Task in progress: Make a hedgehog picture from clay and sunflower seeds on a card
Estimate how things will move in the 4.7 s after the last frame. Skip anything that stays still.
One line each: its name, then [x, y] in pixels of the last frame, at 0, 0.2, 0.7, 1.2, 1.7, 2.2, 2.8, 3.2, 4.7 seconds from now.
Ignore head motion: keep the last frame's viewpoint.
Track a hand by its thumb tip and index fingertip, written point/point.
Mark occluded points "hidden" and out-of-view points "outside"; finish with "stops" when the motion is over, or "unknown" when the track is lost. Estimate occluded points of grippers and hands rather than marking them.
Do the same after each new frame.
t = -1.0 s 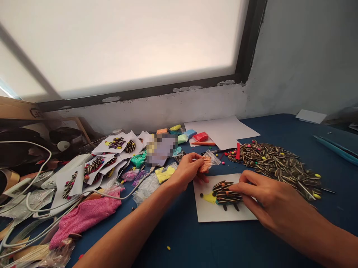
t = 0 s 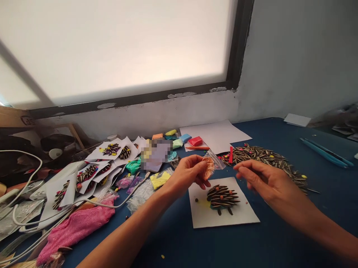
small plastic bag of orange clay: [211, 165] [222, 172] [231, 174] [233, 177] [231, 179] [232, 179] [232, 181] [218, 169] hidden
left hand: [212, 161]/[208, 167] [229, 174]/[220, 176] [242, 172]/[225, 180] [247, 180]/[228, 177] [242, 174]/[231, 183] [248, 175]/[232, 188] [255, 184]/[235, 188] [225, 163]/[212, 176] [242, 169]/[242, 174]
right hand: [237, 167]/[234, 177] [234, 169]/[230, 179] [241, 168]/[243, 186] [238, 174]/[252, 184] [234, 183]/[225, 179] [233, 183]/[227, 181] [237, 180]/[233, 187] [234, 173]/[239, 184] [245, 177]/[237, 178]

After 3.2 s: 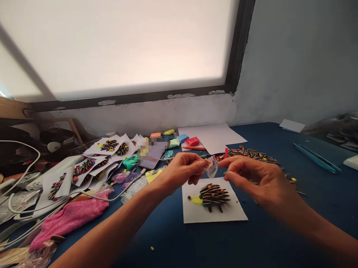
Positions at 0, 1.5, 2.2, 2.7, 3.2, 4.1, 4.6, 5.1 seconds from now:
small piece of orange clay: hidden [232, 171] [233, 165] [234, 167] [238, 165] [238, 160] [230, 167] [230, 175]
left hand: [216, 161]/[204, 173] [233, 168]/[233, 173] [232, 155]/[232, 165] [234, 162]/[230, 167] [236, 165]/[225, 168] [229, 158]/[227, 170] [233, 160]/[228, 176] [240, 169]/[228, 184]
right hand: [224, 171]/[229, 181] [234, 174]/[227, 176] [232, 160]/[233, 171] [231, 168]/[243, 177] [231, 163]/[242, 178] [235, 158]/[236, 166] [229, 167]/[229, 164] [228, 174]/[227, 174]

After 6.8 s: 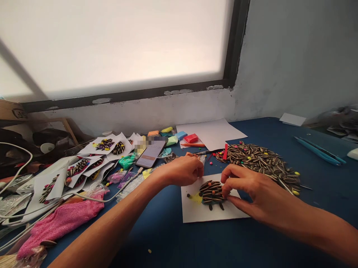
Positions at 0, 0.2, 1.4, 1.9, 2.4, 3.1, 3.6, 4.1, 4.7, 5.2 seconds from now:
small piece of orange clay: [224, 195] [224, 194] [224, 194] [219, 190] [223, 193] [222, 191] [227, 183] [241, 173] [251, 178] hidden
left hand: [193, 177]/[200, 180] [193, 176]/[200, 180] [191, 176]/[199, 181] [193, 176]/[200, 180] [192, 176]/[200, 180] [210, 183]/[214, 189] [225, 190]/[224, 194] [246, 170]/[244, 176] [264, 174]/[250, 182] [247, 144]/[275, 172]
right hand: [228, 194]/[228, 203] [227, 193]/[226, 202] [225, 192]/[226, 198] [224, 193]/[215, 197] [223, 189]/[226, 196] [223, 189]/[226, 195] [224, 180]/[229, 187] [241, 150]/[229, 148] [250, 148]/[230, 133] [229, 166]/[219, 128]

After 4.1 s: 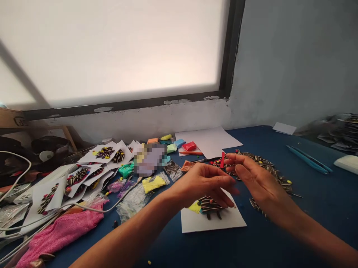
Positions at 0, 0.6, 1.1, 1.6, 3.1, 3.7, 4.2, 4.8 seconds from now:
small piece of orange clay: [235, 183] [243, 189] hidden hidden [227, 181] [225, 183] [232, 185] [234, 184]
left hand: [239, 181]/[238, 186] [254, 186]/[243, 192] [238, 159]/[263, 184] [222, 138]/[276, 165] [235, 179]/[227, 185] [229, 176]/[225, 186] [228, 177]/[233, 194] [227, 173]/[226, 198]
right hand: [235, 162]/[224, 158] [241, 161]/[225, 145] [223, 179]/[214, 142] [214, 218]/[213, 148] [234, 183]/[221, 178] [236, 183]/[226, 165] [235, 181]/[234, 192] [236, 185]/[234, 188]

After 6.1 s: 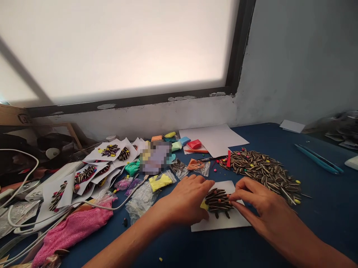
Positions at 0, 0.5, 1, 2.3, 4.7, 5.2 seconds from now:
white card with clay and seed hedgehog: [219, 205] [219, 205] [219, 205] [219, 205] [104, 160] [105, 161]
left hand: [207, 220]/[213, 192] [207, 219]/[214, 193] [208, 219]/[214, 193] [189, 186]/[196, 188] [211, 188]/[208, 174] [209, 187]/[209, 172]
right hand: [233, 198]/[230, 205] [237, 198]/[228, 205] [238, 201]/[233, 206] [233, 185]/[236, 193] [106, 161]/[112, 160] [178, 153]/[180, 148]

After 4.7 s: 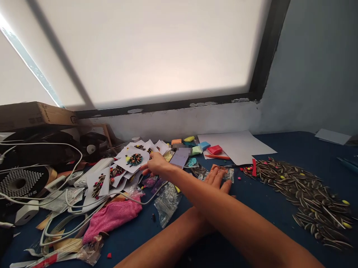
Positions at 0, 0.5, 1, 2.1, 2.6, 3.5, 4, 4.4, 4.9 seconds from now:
blank white card: [238, 152] [238, 152] [238, 152] [211, 158] [232, 229] [230, 255] [239, 243] [239, 246] [239, 247]
slim red craft tool: [254, 167] [254, 167] hidden [258, 178] [260, 172] [258, 182] [241, 176] hidden hidden
left hand: [235, 197]/[231, 182] [234, 196]/[233, 180] [237, 199]/[231, 181] [208, 157]/[208, 156] [232, 215]/[227, 203] [236, 229]/[245, 212] [234, 208]/[245, 209] [235, 212]/[246, 213] [238, 209]/[241, 209]
right hand: [136, 160]/[140, 159] [202, 158]/[202, 154] [229, 167]/[230, 159] [258, 179]/[247, 171] [256, 197]/[259, 195] [258, 175]/[249, 178] [232, 167]/[231, 160] [232, 167]/[233, 161] [232, 166]/[231, 159]

